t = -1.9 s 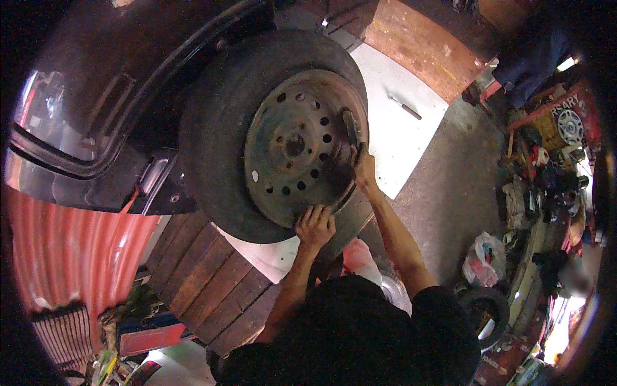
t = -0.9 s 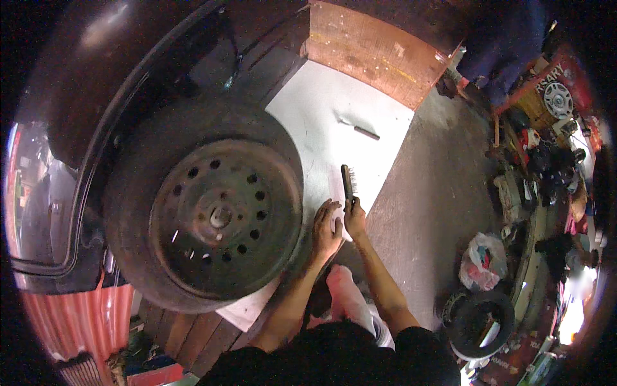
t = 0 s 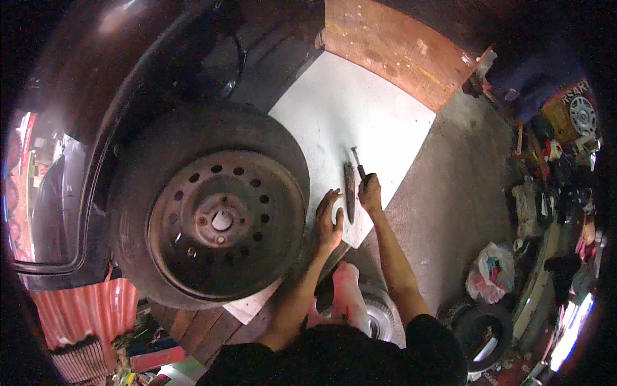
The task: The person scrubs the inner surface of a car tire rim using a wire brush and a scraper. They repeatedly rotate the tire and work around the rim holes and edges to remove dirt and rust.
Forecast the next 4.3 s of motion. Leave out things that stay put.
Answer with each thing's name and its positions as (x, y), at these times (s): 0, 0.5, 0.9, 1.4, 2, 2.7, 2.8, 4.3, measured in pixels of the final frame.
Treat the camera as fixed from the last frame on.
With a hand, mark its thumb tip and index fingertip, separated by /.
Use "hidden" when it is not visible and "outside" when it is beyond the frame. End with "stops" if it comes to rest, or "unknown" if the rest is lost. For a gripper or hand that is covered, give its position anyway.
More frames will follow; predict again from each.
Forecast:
small wire brush with dark handle: (360, 167) (312, 243) (288, 248) (292, 223) (292, 226) (299, 217) (295, 210) (294, 224)
left hand: (339, 209)/(338, 194) (287, 264)/(286, 250) (279, 264)/(277, 251) (277, 260)/(262, 243) (280, 258)/(269, 238) stops
right hand: (360, 183)/(364, 179) (316, 253)/(326, 237) (294, 256)/(299, 235) (303, 238)/(303, 214) (304, 240)/(302, 214) (309, 231)/(309, 210) (308, 228)/(309, 206) (306, 236)/(305, 210)

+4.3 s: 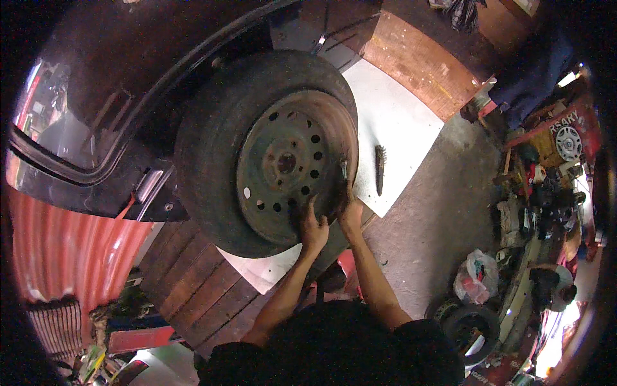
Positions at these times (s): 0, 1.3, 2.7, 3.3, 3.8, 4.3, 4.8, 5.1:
car tire on rusty steel rim: (275, 157) (275, 158) (268, 156) (270, 160) (264, 167) (269, 161) stops
small wire brush with dark handle: (346, 179) (347, 177) (347, 158) (345, 131) (333, 129) (345, 147) (340, 135) (343, 152)
left hand: (323, 218)/(313, 197) (321, 216)/(309, 196) (333, 214)/(314, 203) (336, 212)/(315, 202) (345, 211)/(323, 206) (350, 218)/(327, 206) (347, 218)/(324, 206) (340, 210)/(316, 199)
right hand: (344, 200)/(349, 176) (348, 194)/(348, 172) (359, 164)/(350, 156) (349, 133)/(347, 130) (342, 133)/(339, 130) (360, 152)/(344, 146) (359, 155)/(347, 146) (357, 163)/(345, 155)

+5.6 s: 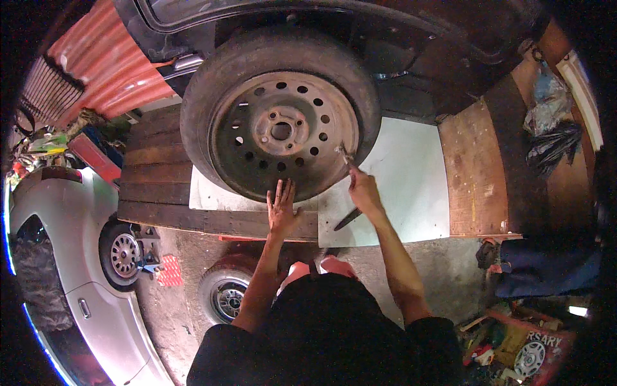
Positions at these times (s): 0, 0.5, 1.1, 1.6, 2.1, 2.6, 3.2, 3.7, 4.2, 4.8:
car tire on rusty steel rim: (281, 121) (281, 122) (278, 122) (280, 119) (282, 120) (282, 119) (303, 117) (354, 121) stops
small wire brush with dark handle: (348, 160) (336, 176) (368, 147) (362, 116) (367, 117) (371, 118) (404, 119) (441, 163) (437, 151) (435, 147)
left hand: (301, 210)/(293, 182) (300, 210)/(295, 184) (243, 174)/(214, 163) (220, 147)/(211, 143) (218, 143)/(216, 145) (218, 142)/(215, 143) (227, 143)/(226, 156) (295, 118)/(291, 123) (294, 119)/(291, 121) (289, 135)/(284, 124)
right hand: (349, 181)/(350, 172) (343, 192)/(341, 177) (357, 151)/(361, 152) (349, 119)/(358, 124) (355, 118)/(363, 125) (356, 119)/(361, 129) (388, 117)/(388, 127) (431, 153)/(425, 159) (424, 147)/(423, 148) (426, 143)/(420, 146)

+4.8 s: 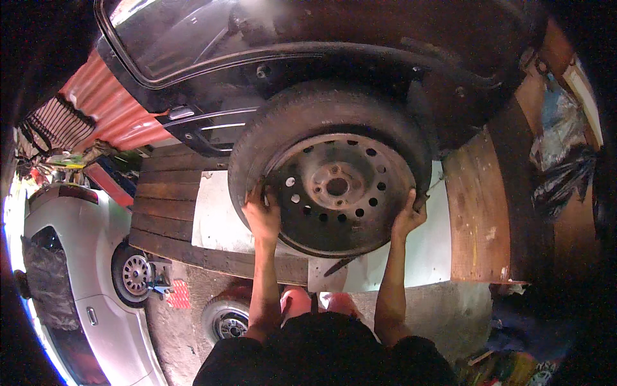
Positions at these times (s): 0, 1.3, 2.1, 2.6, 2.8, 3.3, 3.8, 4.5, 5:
small wire brush with dark handle: (426, 193) (388, 230) (391, 219) (378, 234) (357, 239) (372, 233) (381, 224) (361, 226) (357, 235)
left hand: (267, 191)/(263, 179) (309, 233)/(312, 225) (310, 236)/(312, 224) (309, 235)/(310, 223) (306, 235)/(307, 223) (304, 233)/(304, 221) (306, 233)/(305, 221) stops
right hand: (414, 189)/(410, 192) (377, 248)/(382, 239) (380, 241)/(383, 237) (367, 250)/(371, 242) (358, 253)/(358, 245) (366, 246)/(367, 237) (370, 243)/(373, 237) (357, 245)/(360, 236) (355, 252)/(357, 240)

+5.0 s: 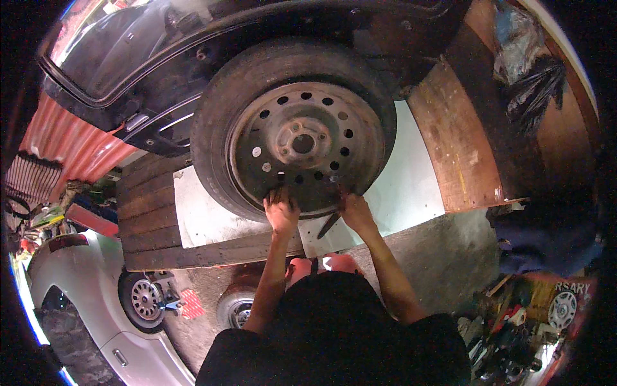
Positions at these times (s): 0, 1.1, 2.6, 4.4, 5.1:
small wire brush with dark handle: (339, 189) (344, 203) (337, 205) (361, 201) (362, 199)
left hand: (292, 199)/(286, 188) (299, 204)/(301, 193) (299, 203)/(301, 191) (290, 203)/(291, 188) (291, 199)/(294, 186)
right hand: (342, 206)/(341, 194) (342, 216)/(348, 200) (335, 224)/(339, 208) (358, 219)/(359, 202) (361, 220)/(365, 199)

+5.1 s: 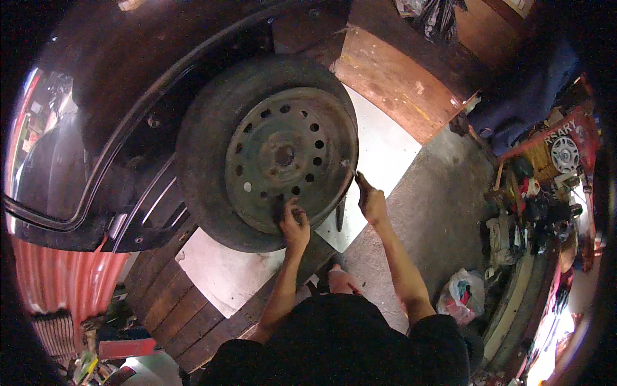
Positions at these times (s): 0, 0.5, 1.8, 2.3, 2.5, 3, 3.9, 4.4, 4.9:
small wire brush with dark handle: (356, 175) (357, 169) (350, 187) (352, 183) (357, 178) (352, 169) (348, 172) (348, 159) (345, 161)
left hand: (300, 211)/(295, 198) (300, 212)/(295, 198) (300, 212)/(294, 200) (301, 211)/(297, 198) (302, 210)/(297, 197) (313, 211)/(309, 199) (317, 211)/(316, 200) stops
right hand: (366, 191)/(359, 173) (363, 187)/(359, 172) (356, 199)/(355, 182) (354, 199)/(356, 182) (356, 194)/(360, 176) (348, 192)/(351, 168) (345, 191)/(350, 168) (344, 182)/(348, 161) (339, 186)/(345, 162)

